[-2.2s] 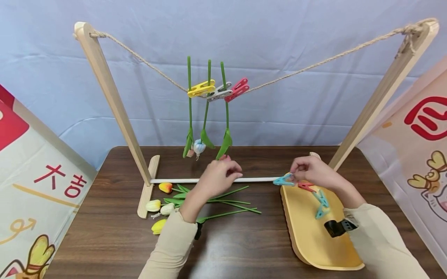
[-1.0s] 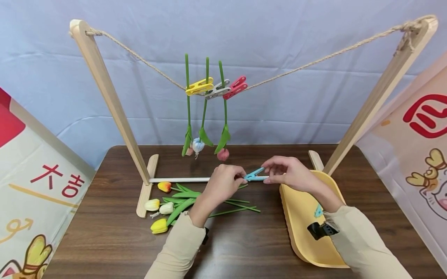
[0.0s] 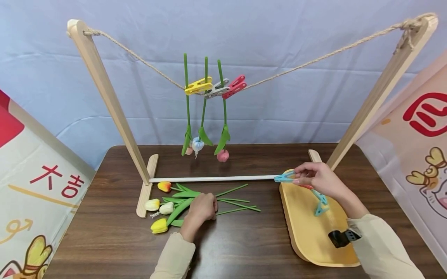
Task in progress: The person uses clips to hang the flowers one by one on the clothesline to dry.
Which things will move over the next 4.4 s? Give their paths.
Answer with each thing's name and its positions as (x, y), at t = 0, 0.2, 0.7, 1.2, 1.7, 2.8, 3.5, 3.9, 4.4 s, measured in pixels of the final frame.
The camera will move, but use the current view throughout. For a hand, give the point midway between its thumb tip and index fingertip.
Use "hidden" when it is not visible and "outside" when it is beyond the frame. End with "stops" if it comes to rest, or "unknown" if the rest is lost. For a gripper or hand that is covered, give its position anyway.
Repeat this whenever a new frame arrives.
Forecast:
light blue clothespin: (285, 177) (286, 178) (287, 179) (290, 181) (291, 180) (292, 179) (277, 142) (268, 99) (260, 82)
yellow tulip: (204, 216) (204, 216) (204, 217) (206, 202) (218, 181) (242, 120) (242, 119) (242, 117) (240, 115)
left hand: (219, 214) (218, 215) (217, 213) (216, 199) (228, 172) (247, 117) stops
right hand: (298, 177) (298, 178) (300, 178) (304, 180) (305, 179) (308, 177) (292, 140) (285, 99) (276, 80)

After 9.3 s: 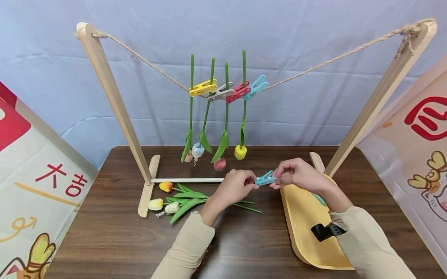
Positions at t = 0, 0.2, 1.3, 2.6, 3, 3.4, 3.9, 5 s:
light blue clothespin: (265, 179) (264, 178) (276, 176) (296, 182) (298, 180) (300, 181) (301, 179) (287, 116)
white tulip: (207, 201) (207, 201) (207, 201) (212, 197) (223, 178) (246, 158) (260, 133) (261, 116)
left hand: (263, 184) (261, 184) (237, 183) (215, 195) (227, 178) (252, 156) (263, 135) (264, 120)
right hand: (282, 180) (279, 178) (287, 175) (310, 179) (312, 178) (314, 177) (314, 176) (303, 117)

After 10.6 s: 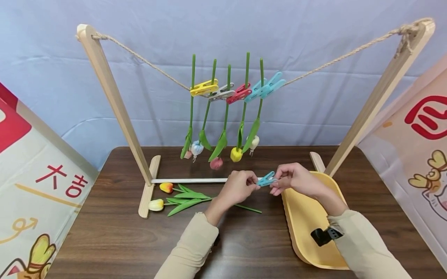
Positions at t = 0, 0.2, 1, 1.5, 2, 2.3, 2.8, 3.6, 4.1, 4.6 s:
light blue clothespin: (266, 180) (263, 179) (281, 182) (286, 184) (288, 185) (290, 187) (294, 188) (297, 188) (298, 183) (300, 145)
pale yellow-orange tulip: (200, 200) (200, 200) (200, 200) (199, 200) (199, 203) (196, 204) (220, 187) (261, 141) (269, 122) (269, 120)
left hand: (263, 186) (261, 185) (221, 194) (212, 198) (209, 200) (208, 200) (226, 187) (265, 142) (273, 126) (272, 126)
right hand: (279, 183) (276, 177) (294, 182) (300, 184) (301, 185) (303, 185) (308, 187) (310, 187) (312, 182) (315, 143)

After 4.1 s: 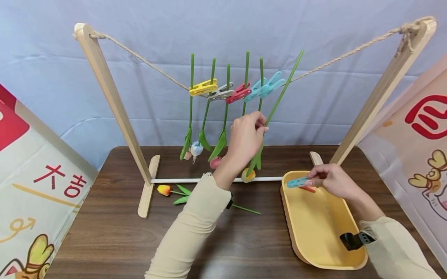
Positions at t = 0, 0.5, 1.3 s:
light blue clothespin: (298, 183) (300, 144) hidden
right hand: (312, 181) (315, 143) unknown

